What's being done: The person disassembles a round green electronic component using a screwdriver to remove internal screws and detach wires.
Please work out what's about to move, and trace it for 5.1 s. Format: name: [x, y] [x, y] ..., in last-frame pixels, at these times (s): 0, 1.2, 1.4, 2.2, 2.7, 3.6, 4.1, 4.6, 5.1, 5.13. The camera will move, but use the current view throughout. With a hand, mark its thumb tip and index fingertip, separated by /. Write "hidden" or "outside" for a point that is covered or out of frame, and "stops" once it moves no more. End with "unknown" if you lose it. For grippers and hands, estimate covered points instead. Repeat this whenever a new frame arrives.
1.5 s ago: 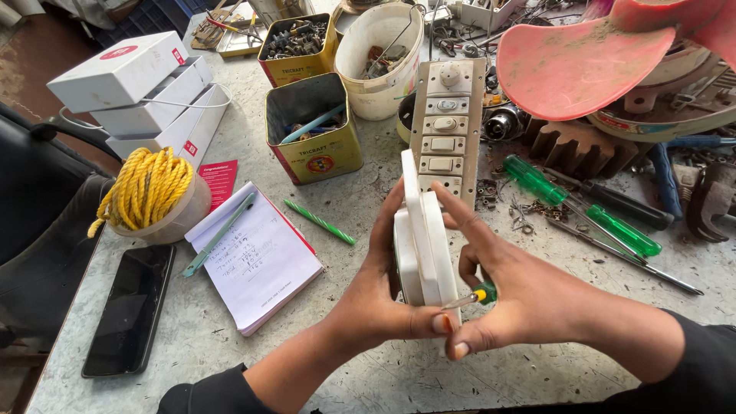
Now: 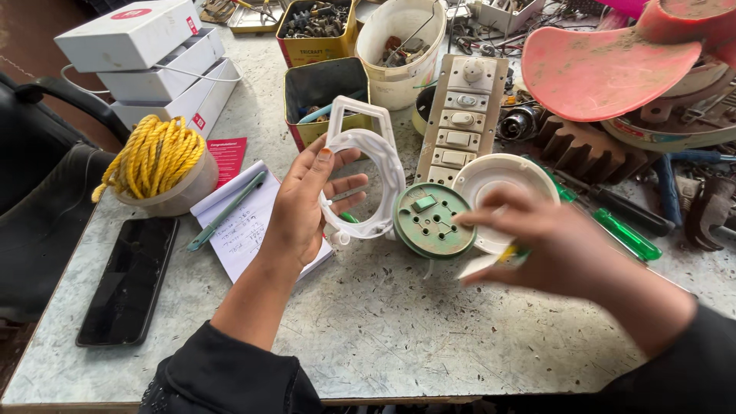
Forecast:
green and yellow handled screwdriver: [507, 254] [517, 221] [474, 267] [574, 179] [537, 193] [476, 204] [419, 201] [347, 203] [487, 182] [491, 177]
round green socket plate with wires: [435, 219] [416, 213] [423, 220] [334, 171] [273, 176] [287, 176] [260, 169] [49, 163] [321, 203] [328, 207]
white plastic ring frame with handle: [361, 184] [367, 220] [367, 220] [367, 220] [367, 220] [367, 220] [361, 219] [263, 219] stops
round white plastic cover: [506, 198] [506, 198] [506, 198] [506, 198] [506, 198] [392, 185] [342, 197] [225, 214] stops
dark grey plastic ring: hidden [446, 232] [454, 230] [546, 164] [518, 204] [439, 187] [365, 202] [170, 216] stops
left hand: [323, 154]/[336, 134] [408, 212]/[436, 182] [420, 224]/[440, 193] [341, 184]/[339, 132] [242, 153]/[288, 143] [255, 151]/[303, 152] [214, 138]/[279, 134] [11, 164]/[40, 125] [267, 187]/[344, 145] [274, 189]/[352, 149]
right hand: [472, 284]/[456, 224] [476, 240]/[472, 191] [443, 293]/[454, 193] [523, 199]/[565, 130] [509, 204]/[540, 159] [433, 175]/[428, 177] [381, 209]/[393, 200] [323, 223]/[342, 192] [477, 199]/[468, 200] [475, 199]/[468, 199]

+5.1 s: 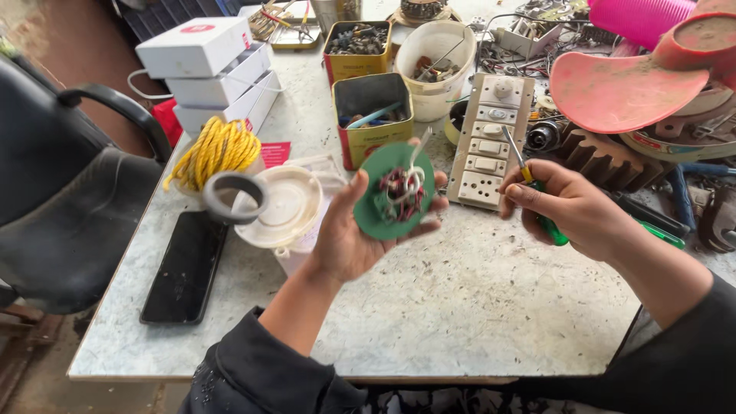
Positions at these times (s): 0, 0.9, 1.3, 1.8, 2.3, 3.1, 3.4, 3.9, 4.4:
green and yellow handled screwdriver: [527, 175] [511, 220] [511, 233] [510, 258] [508, 260] [512, 224] [471, 251] [475, 248] [476, 237]
round green socket plate with wires: [394, 191] [448, 219] [455, 219] [462, 228] [466, 233] [436, 212] [425, 203] stops
left hand: [357, 170]/[414, 142] [422, 197]/[456, 176] [450, 234]/[456, 186] [467, 248]/[463, 195] [481, 265]/[470, 199] [425, 203]/[444, 169] [414, 196]/[434, 160] [411, 194]/[429, 159] [413, 193]/[425, 161]
right hand: [512, 194]/[504, 195] [491, 246]/[486, 213] [483, 257]/[485, 233] [486, 264]/[489, 237] [487, 272]/[486, 244] [505, 250]/[508, 219] [482, 271]/[449, 253] [487, 266]/[454, 251] [483, 263]/[463, 225]

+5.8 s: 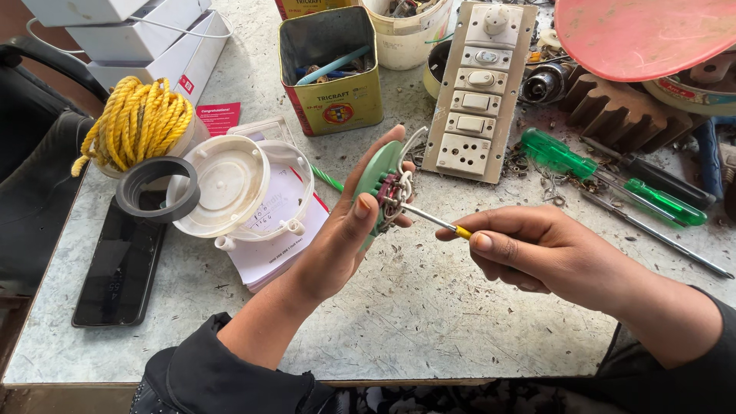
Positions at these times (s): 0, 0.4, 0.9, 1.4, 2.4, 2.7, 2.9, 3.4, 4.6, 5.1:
green and yellow handled screwdriver: [463, 232] [463, 239] [458, 239] [458, 226] [500, 268] [497, 263] [494, 267] [488, 277] [494, 269] [500, 223]
round green socket plate with wires: [382, 191] [386, 189] [388, 191] [384, 190] [429, 222] [430, 221] [434, 218] [431, 218] [431, 213] [338, 186]
left hand: [357, 203]/[393, 134] [363, 211]/[398, 140] [383, 209]/[400, 146] [378, 198]/[395, 143] [415, 218]/[443, 172] [415, 216]/[444, 168] [422, 216]/[448, 170] [420, 212]/[444, 170] [423, 212]/[443, 169] [292, 170]/[343, 117]
right hand: [481, 236]/[444, 234] [478, 239]/[436, 243] [459, 258]/[437, 233] [464, 244]/[445, 216] [441, 265]/[456, 230] [444, 256]/[466, 231] [445, 253]/[454, 231] [450, 255]/[449, 233] [462, 249]/[455, 228] [455, 198]/[430, 211]

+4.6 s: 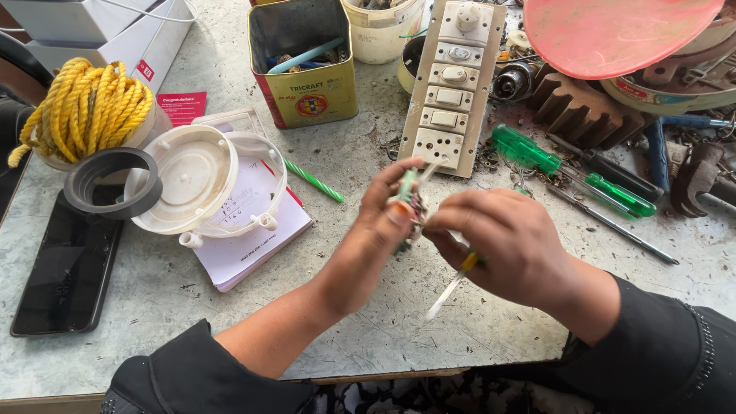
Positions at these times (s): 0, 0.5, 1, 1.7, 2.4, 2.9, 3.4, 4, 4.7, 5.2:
green and yellow handled screwdriver: [469, 262] [475, 217] [500, 224] [533, 165] [516, 163] [523, 181] [493, 248] [510, 277] [514, 243] [487, 249]
round green socket plate with wires: [408, 207] [314, 179] [328, 181] [329, 183] [341, 186] [343, 189] [358, 196] [358, 195] [408, 214] [409, 223]
left hand: [400, 205]/[420, 163] [265, 160]/[319, 108] [279, 160]/[336, 113] [287, 162]/[340, 115] [305, 161]/[353, 123] [309, 160]/[356, 122] [331, 170]/[374, 138] [328, 166]/[375, 137] [391, 193]/[423, 160] [392, 207]/[424, 168]
right hand: [438, 243]/[432, 222] [431, 193]/[406, 206] [459, 208]/[437, 218] [515, 176]/[523, 167] [503, 166]/[484, 144] [489, 193]/[481, 183] [464, 270]/[469, 286] [473, 263]/[463, 286] [446, 246]/[453, 215] [443, 236]/[439, 211]

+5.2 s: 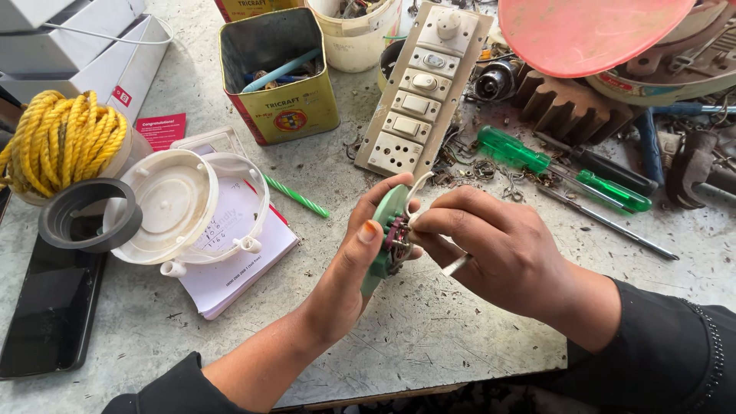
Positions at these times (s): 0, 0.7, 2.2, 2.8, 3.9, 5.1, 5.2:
green and yellow handled screwdriver: [467, 258] [464, 247] [461, 245] [453, 244] [434, 241] [435, 227] [434, 228]
round green socket plate with wires: [389, 236] [393, 229] [397, 223] [356, 210] [364, 208] [345, 205] [345, 205]
left hand: [368, 221]/[403, 179] [377, 218]/[406, 172] [386, 223]/[406, 170] [327, 191]/[362, 171] [374, 231]/[373, 186] [317, 191]/[349, 168] [318, 193]/[349, 169]
right hand: [423, 246]/[417, 222] [415, 253]/[421, 232] [421, 238]/[421, 218] [451, 270]/[407, 223] [433, 248]/[403, 240] [438, 256]/[401, 199] [436, 256]/[403, 203]

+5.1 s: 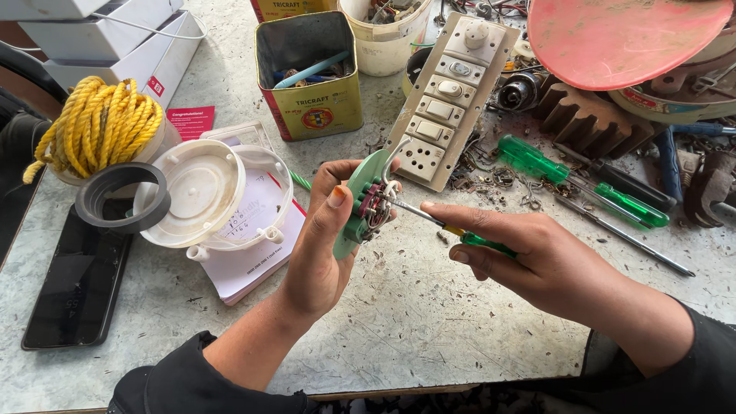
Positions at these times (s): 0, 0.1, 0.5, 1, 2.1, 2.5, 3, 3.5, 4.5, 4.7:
green and yellow handled screwdriver: [453, 230] [452, 230] [454, 235] [440, 217] [474, 260] [472, 260] [465, 267] [466, 268] [470, 269] [475, 253]
round green socket plate with wires: [365, 202] [365, 203] [371, 199] [374, 197] [416, 227] [412, 230] [412, 225] [415, 224] [414, 222] [410, 220]
left hand: [340, 187]/[370, 167] [340, 189]/[370, 168] [363, 208]/[374, 181] [371, 204]/[377, 182] [404, 228]/[420, 201] [400, 215]/[418, 196] [400, 216]/[418, 194] [404, 218]/[419, 196] [408, 219]/[418, 196] [398, 215]/[412, 192]
right hand: [455, 259]/[420, 200] [453, 259]/[422, 204] [462, 248]/[424, 224] [449, 244]/[434, 204] [435, 243]/[447, 225] [434, 244]/[446, 224] [440, 250]/[441, 222] [435, 244]/[442, 225] [452, 249]/[442, 224] [438, 250]/[451, 217]

